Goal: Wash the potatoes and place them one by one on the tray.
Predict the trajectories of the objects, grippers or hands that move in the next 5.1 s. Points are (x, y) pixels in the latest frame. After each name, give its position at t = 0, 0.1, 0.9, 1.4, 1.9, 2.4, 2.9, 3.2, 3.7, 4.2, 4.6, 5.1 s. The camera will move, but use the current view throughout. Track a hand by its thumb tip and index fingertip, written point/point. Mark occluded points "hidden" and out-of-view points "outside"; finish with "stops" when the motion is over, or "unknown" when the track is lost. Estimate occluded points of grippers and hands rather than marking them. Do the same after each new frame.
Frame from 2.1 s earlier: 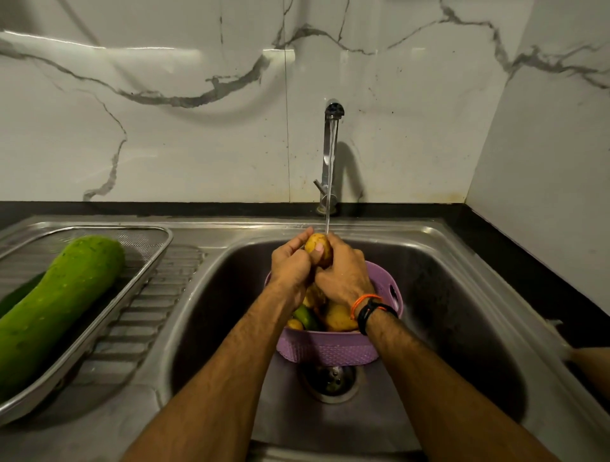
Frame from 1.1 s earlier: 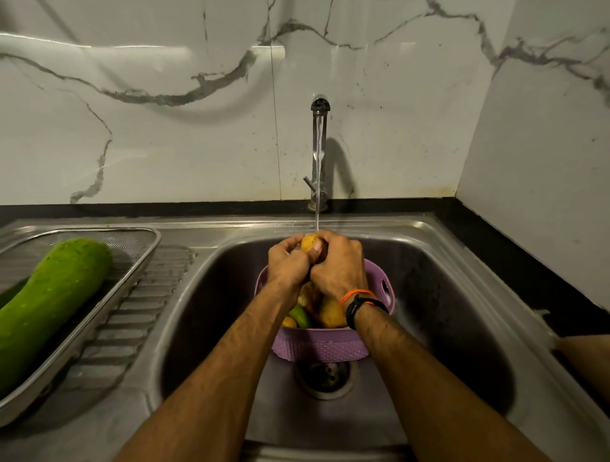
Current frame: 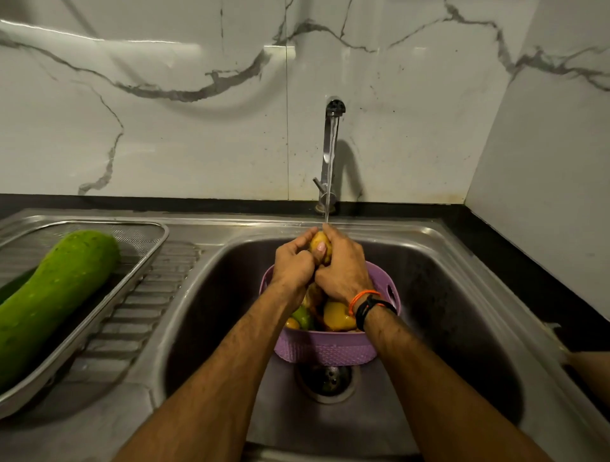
left hand: (319, 253)/(315, 232) (317, 255)/(313, 234) (319, 255)/(317, 236) (325, 253)/(326, 237) (326, 248)/(314, 229) (326, 250)/(318, 233) (317, 245)/(310, 237) (316, 246)/(321, 234) (317, 243)/(319, 237) (316, 243)/(320, 239) (317, 239)/(320, 238) (314, 247)/(322, 246)
right hand: (316, 267)/(321, 226) (317, 266)/(322, 225) (321, 267)/(316, 233) (325, 268)/(320, 234) (317, 260)/(320, 228) (320, 263)/(315, 233) (318, 262)/(317, 225) (316, 251)/(317, 228) (319, 263)/(321, 229) (315, 277)/(318, 226) (317, 266)/(321, 222) (315, 265)/(324, 226)

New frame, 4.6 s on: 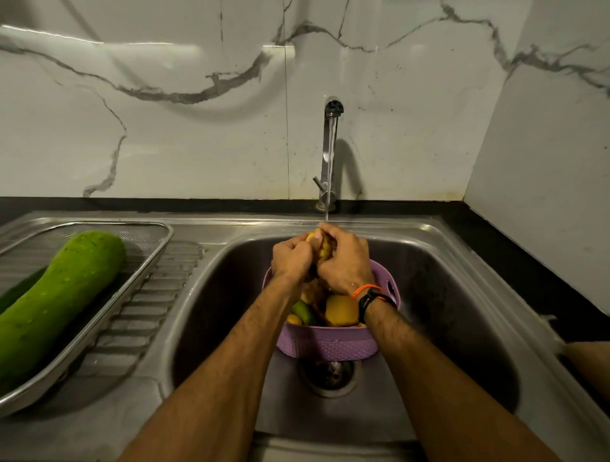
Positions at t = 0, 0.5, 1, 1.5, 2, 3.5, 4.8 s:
left hand: (318, 237)/(321, 236) (315, 245)/(323, 243) (321, 245)/(325, 234) (316, 242)/(318, 235) (319, 254)/(320, 232) (324, 243)/(325, 231) (322, 248)/(308, 234)
right hand: (318, 263)/(322, 220) (316, 262)/(325, 223) (319, 265)/(317, 228) (317, 250)/(318, 230) (320, 266)/(318, 225) (319, 257)/(320, 226) (317, 260)/(321, 229)

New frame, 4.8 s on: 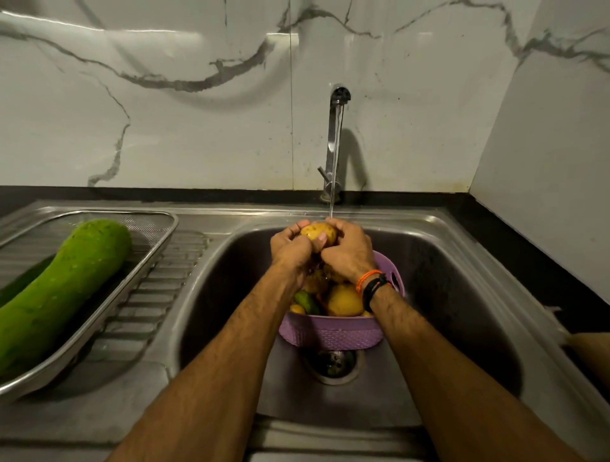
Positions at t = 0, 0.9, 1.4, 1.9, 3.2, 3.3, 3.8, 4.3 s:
yellow potato with brown spots: (319, 233) (326, 234) (327, 241) (285, 240) (156, 233) (102, 232) (97, 293) hidden
left hand: (327, 239)/(312, 224) (317, 238)/(323, 226) (319, 239)/(324, 230) (309, 241)/(289, 222) (176, 249)/(142, 214) (125, 247)/(88, 218) (89, 294)/(92, 270) (160, 239)/(154, 206)
right hand: (321, 250)/(325, 219) (333, 228)/(332, 235) (349, 237)/(340, 241) (321, 231)/(311, 249) (221, 287)/(226, 259) (178, 274)/(183, 252) (143, 262)/(129, 243) (226, 252)/(218, 230)

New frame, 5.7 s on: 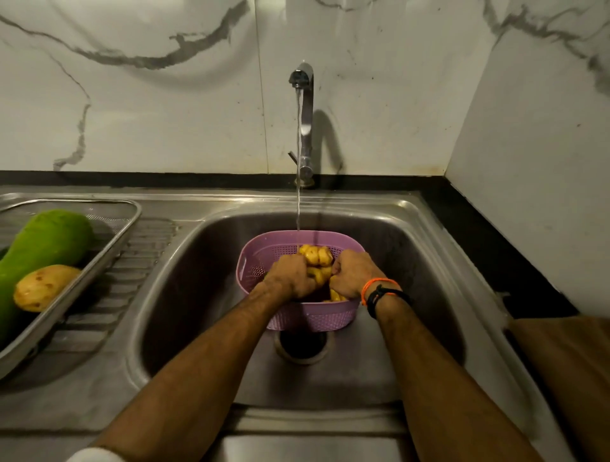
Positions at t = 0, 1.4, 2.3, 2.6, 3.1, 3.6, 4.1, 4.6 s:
left hand: (318, 276)/(305, 272) (296, 226)/(299, 225) (295, 230)/(299, 217) stops
right hand: (333, 277)/(328, 270) (286, 237)/(289, 215) (286, 249)/(297, 205) (286, 249)/(295, 208) (290, 242)/(289, 219) (292, 232)/(293, 212) (285, 242)/(291, 213) (289, 245)/(296, 207)

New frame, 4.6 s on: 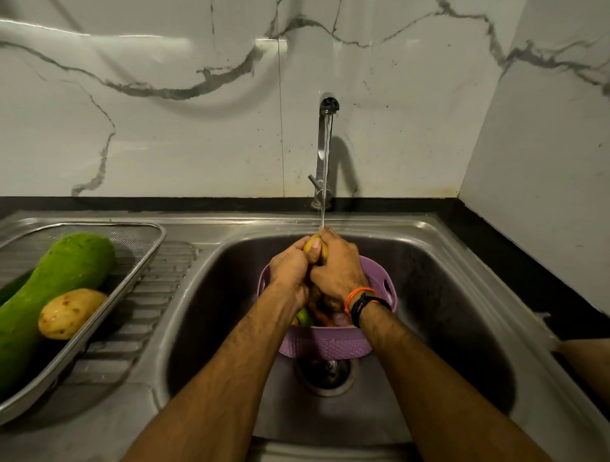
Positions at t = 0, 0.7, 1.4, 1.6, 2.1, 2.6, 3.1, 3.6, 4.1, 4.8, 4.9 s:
right hand: (312, 267)/(318, 229) (311, 265)/(310, 238) (314, 258)/(322, 232) (309, 271)/(321, 232) (312, 252)/(311, 237) (314, 252)/(312, 235) (311, 263)/(317, 228) (314, 257)/(315, 238) (314, 267)/(318, 229) (314, 260)/(316, 232) (314, 256)/(317, 230)

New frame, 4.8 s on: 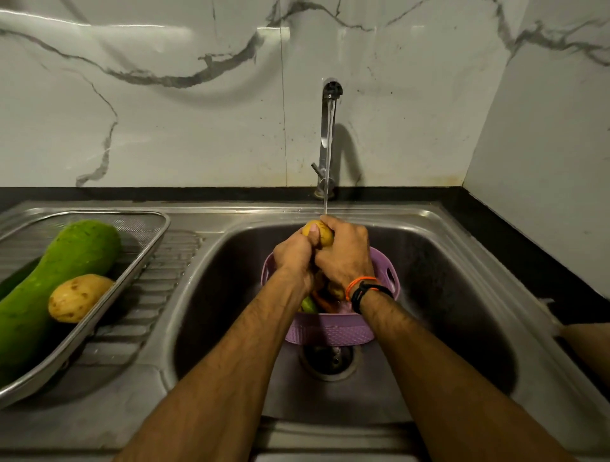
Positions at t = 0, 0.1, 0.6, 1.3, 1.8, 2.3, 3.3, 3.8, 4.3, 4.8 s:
left hand: (323, 239)/(326, 230) (324, 238)/(326, 228) (322, 237)/(325, 227) (319, 230)/(328, 234) (316, 235)/(324, 224) (318, 234)/(325, 222) (319, 239)/(317, 226) (317, 235)/(317, 223) (317, 236)/(316, 223) (312, 232)/(313, 234)

